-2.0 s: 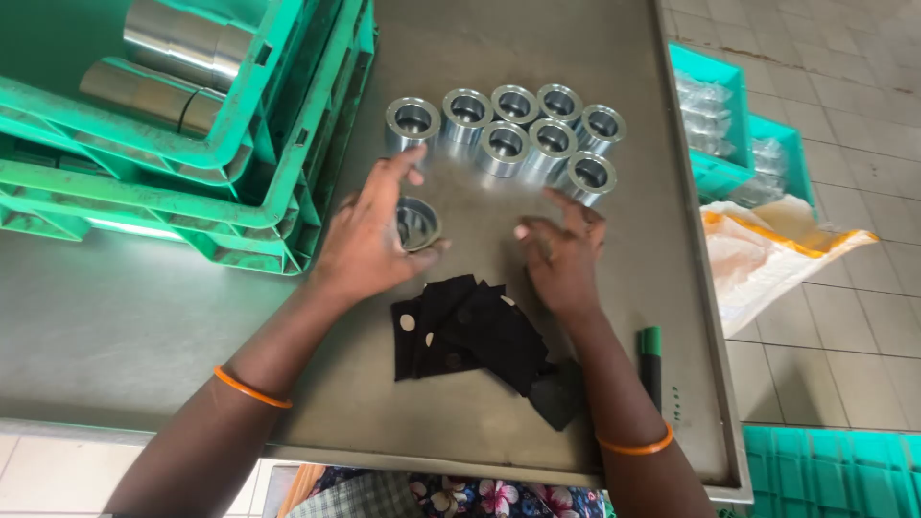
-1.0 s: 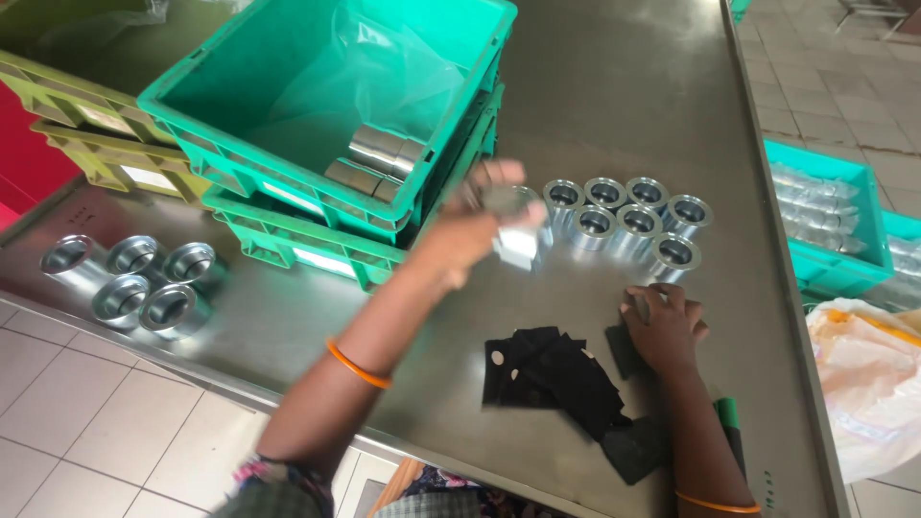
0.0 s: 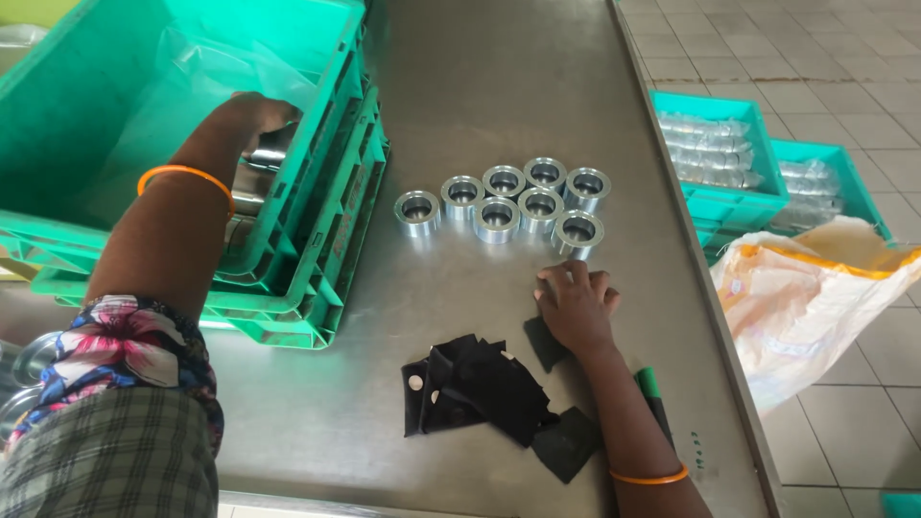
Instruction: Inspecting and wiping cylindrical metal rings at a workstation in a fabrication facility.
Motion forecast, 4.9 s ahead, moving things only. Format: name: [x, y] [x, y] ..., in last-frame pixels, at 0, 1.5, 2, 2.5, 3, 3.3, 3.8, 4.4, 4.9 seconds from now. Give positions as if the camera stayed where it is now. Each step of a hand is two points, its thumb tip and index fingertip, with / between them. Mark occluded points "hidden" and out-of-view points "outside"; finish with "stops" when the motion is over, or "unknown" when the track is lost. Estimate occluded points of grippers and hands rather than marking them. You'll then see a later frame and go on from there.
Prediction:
shiny metal ring: [417, 213] [457, 300] [446, 297] [440, 321] [447, 318] [449, 317] [421, 307] [435, 321] [412, 304]
left hand: [297, 117]/[273, 122] [469, 350]/[471, 317] [466, 353]/[466, 319] [465, 365]/[465, 333] [464, 362]/[461, 335] [465, 359]/[466, 331] [408, 286]/[431, 292] [433, 303]/[461, 318] [388, 277]/[438, 283]
right hand: [538, 298]/[543, 279] [489, 308]/[476, 283] [483, 323]/[468, 290] [484, 312]/[473, 275] [469, 325]/[465, 315] [470, 326]/[461, 307] [454, 323]/[458, 276] [455, 314]/[464, 307] [448, 328]/[454, 281]

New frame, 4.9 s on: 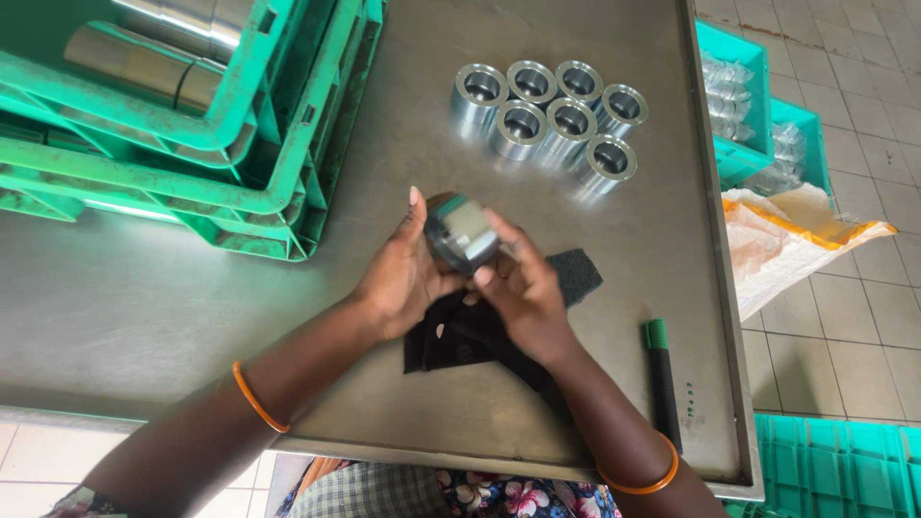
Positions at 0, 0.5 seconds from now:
shiny metal ring: [462, 235] [445, 256]
right hand: [482, 269]/[489, 213] [462, 292]/[464, 237]

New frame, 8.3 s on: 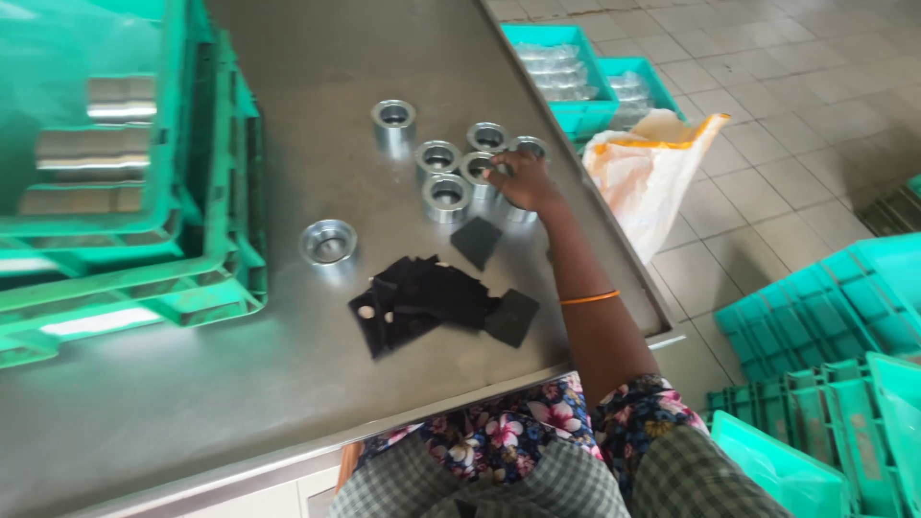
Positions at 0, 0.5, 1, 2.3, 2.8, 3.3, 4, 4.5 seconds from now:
shiny metal ring: [446, 197] [446, 197] [446, 197] [444, 207] [437, 237] [434, 228] [379, 204] [388, 206]
right hand: [482, 176]/[490, 161] [488, 195]/[492, 174] [493, 205]/[497, 184] [440, 239]/[425, 213] [440, 226]/[424, 201] [434, 242]/[420, 250] [414, 289]/[402, 280] [423, 323]/[414, 286]

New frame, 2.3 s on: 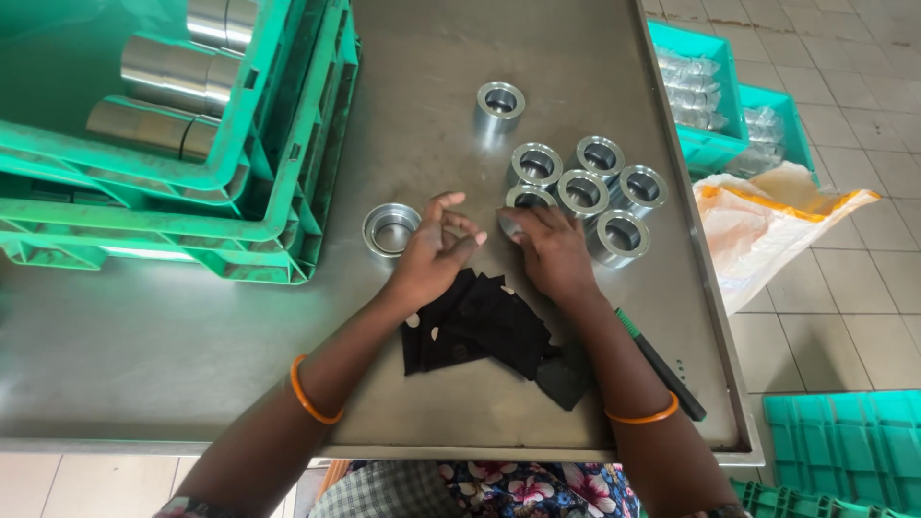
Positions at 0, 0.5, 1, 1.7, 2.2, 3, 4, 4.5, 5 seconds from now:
shiny metal ring: [528, 207] [517, 244] [518, 237] [475, 206] [487, 215] [476, 205] [484, 251] [536, 299] [510, 242]
left hand: [478, 240]/[463, 205] [512, 278]/[514, 260] [522, 279]/[519, 237] [478, 266]/[483, 207] [480, 281]/[487, 227] [461, 232]/[487, 199] [496, 272]/[512, 295] [506, 350]/[550, 307] [494, 299]/[508, 242]
right hand: [513, 240]/[506, 208] [521, 231]/[513, 201] [511, 248]/[491, 249] [476, 291]/[464, 277] [474, 328]/[473, 283] [484, 322]/[490, 306] [497, 260]/[492, 206] [482, 259]/[448, 281] [507, 250]/[490, 229]

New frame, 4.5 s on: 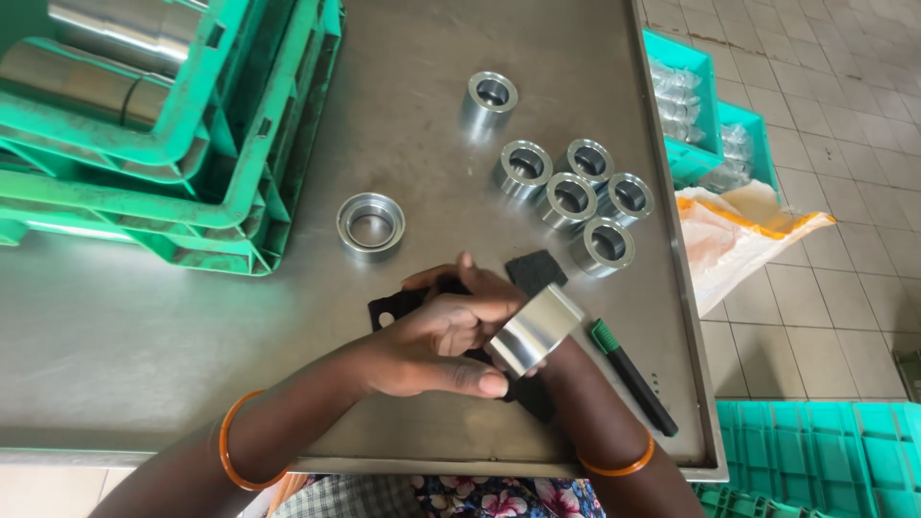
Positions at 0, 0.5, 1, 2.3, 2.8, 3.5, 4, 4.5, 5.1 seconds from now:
shiny metal ring: [534, 331] [499, 263] [504, 269] [497, 268] [483, 254] [482, 263] [429, 267] [413, 284] [403, 272]
left hand: [499, 389]/[546, 337] [487, 327]/[507, 264] [492, 317]/[502, 289] [491, 315]/[496, 290] [448, 244]/[467, 246] [445, 239]/[464, 258] [380, 206]/[444, 212] [404, 212]/[439, 187] [438, 278]/[416, 243]
right hand: [469, 273]/[429, 292] [497, 264]/[478, 238] [520, 259]/[510, 218] [492, 271]/[483, 233] [483, 261]/[484, 208] [450, 288]/[473, 233] [462, 315]/[458, 277] [405, 382]/[392, 317] [526, 237]/[541, 198]

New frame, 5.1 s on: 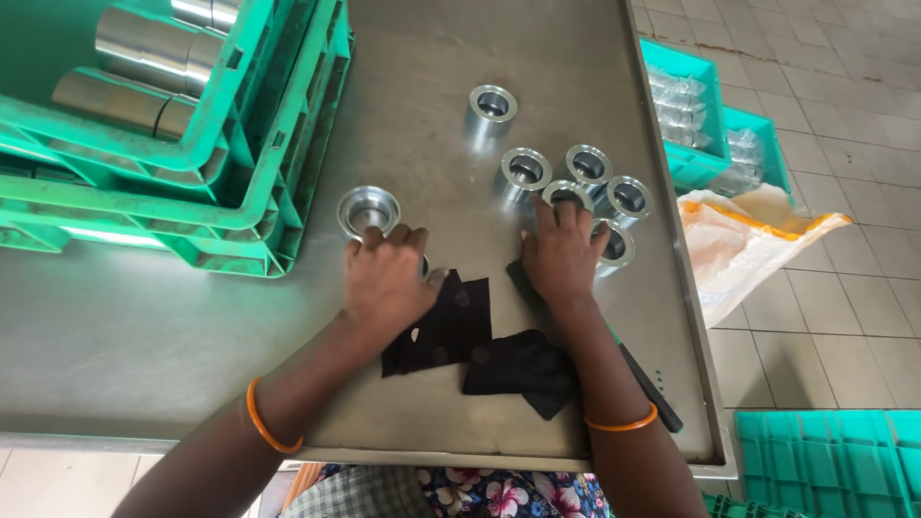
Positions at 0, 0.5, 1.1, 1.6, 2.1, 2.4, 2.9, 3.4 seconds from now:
shiny metal ring: [407, 266] [362, 242] stops
shiny metal ring: [566, 203] [490, 278] [495, 267] stops
left hand: [442, 275]/[421, 243] [468, 266]/[471, 273] [503, 320]/[502, 284] [503, 319]/[503, 274] [503, 322]/[498, 265] [498, 319]/[492, 286] [499, 324]/[493, 292] [475, 289]/[502, 274]
right hand: [528, 237]/[540, 199] [499, 272]/[482, 240] [510, 255]/[498, 216] [497, 268]/[488, 224] [485, 267]/[470, 250] [522, 280]/[508, 256] [565, 248]/[517, 198] [498, 304]/[520, 220]

